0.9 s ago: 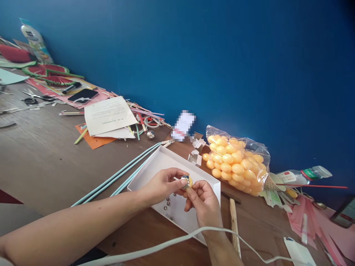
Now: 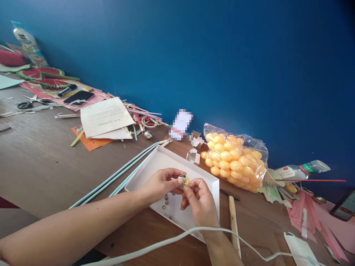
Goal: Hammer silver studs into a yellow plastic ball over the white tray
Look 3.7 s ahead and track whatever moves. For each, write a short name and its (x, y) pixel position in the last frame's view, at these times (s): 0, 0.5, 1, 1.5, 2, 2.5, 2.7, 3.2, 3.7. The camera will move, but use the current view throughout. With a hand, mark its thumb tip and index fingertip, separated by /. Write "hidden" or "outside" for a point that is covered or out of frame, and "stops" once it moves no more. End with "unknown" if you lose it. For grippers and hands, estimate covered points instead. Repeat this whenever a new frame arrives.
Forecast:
left hand: (188, 179)/(187, 177) (178, 164)/(182, 175) (182, 174)/(182, 176) (185, 177)/(184, 176) (186, 180)/(185, 179) (187, 182)/(185, 178) (187, 182)/(186, 179) (187, 180)/(185, 179) (187, 179)/(184, 176)
right hand: (186, 184)/(189, 189) (196, 182)/(191, 181) (191, 184)/(188, 185) stops

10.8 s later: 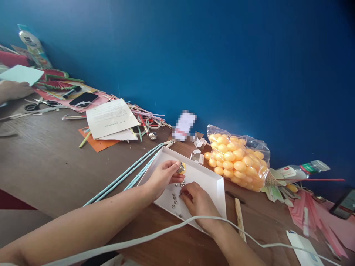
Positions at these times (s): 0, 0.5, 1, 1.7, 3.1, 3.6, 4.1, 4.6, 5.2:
yellow plastic ball with silver studs: (181, 168) (184, 173) (186, 178) (188, 181) (188, 184) stops
small silver stud: hidden (193, 189) (193, 191) (200, 191) (201, 194) (195, 197) (190, 194) (190, 191) hidden
left hand: (182, 161)/(180, 167) (185, 166)/(184, 172) (187, 171)/(188, 173) (189, 173)/(189, 179) (190, 175)/(189, 182) (190, 175)/(190, 179) (194, 177)/(194, 180) (196, 181)/(192, 181) (197, 180)/(192, 181)
right hand: (186, 194)/(182, 194) (194, 190)/(194, 191) (196, 192)/(194, 193) (204, 190)/(203, 191) (206, 194)/(203, 192) (198, 195)/(198, 199) (194, 193)/(193, 195) (193, 190)/(193, 194) (194, 189)/(194, 193)

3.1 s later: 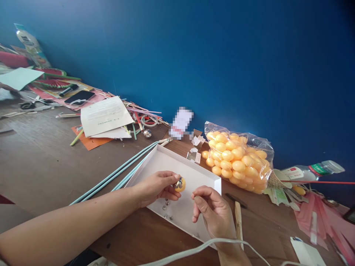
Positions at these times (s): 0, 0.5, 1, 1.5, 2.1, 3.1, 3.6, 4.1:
small silver stud: (192, 196) (186, 199) (180, 196) (181, 193) hidden hidden hidden hidden
left hand: (182, 175)/(182, 183) (182, 175)/(183, 180) (185, 178)/(186, 180) (187, 182)/(185, 181) stops
right hand: (197, 197)/(195, 194) (188, 198)/(189, 201) (184, 196)/(184, 197) (183, 192)/(185, 196) stops

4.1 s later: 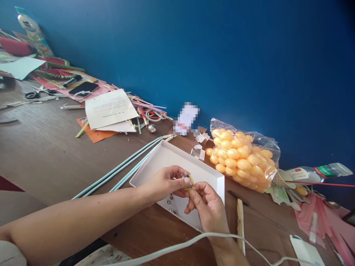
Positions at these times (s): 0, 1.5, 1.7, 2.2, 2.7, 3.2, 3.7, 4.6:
left hand: (196, 179)/(189, 178) (196, 181)/(189, 179) (195, 182)/(189, 179) (195, 181)/(191, 181) (196, 184)/(191, 181) (192, 177)/(192, 182) (195, 184)/(192, 181) (196, 188)/(194, 184)
right hand: (192, 189)/(192, 191) (191, 190)/(193, 193) (192, 189)/(196, 191) (197, 187)/(195, 190) (193, 186)/(195, 193) (200, 184)/(195, 193) (197, 186)/(193, 191) (198, 187)/(195, 189)

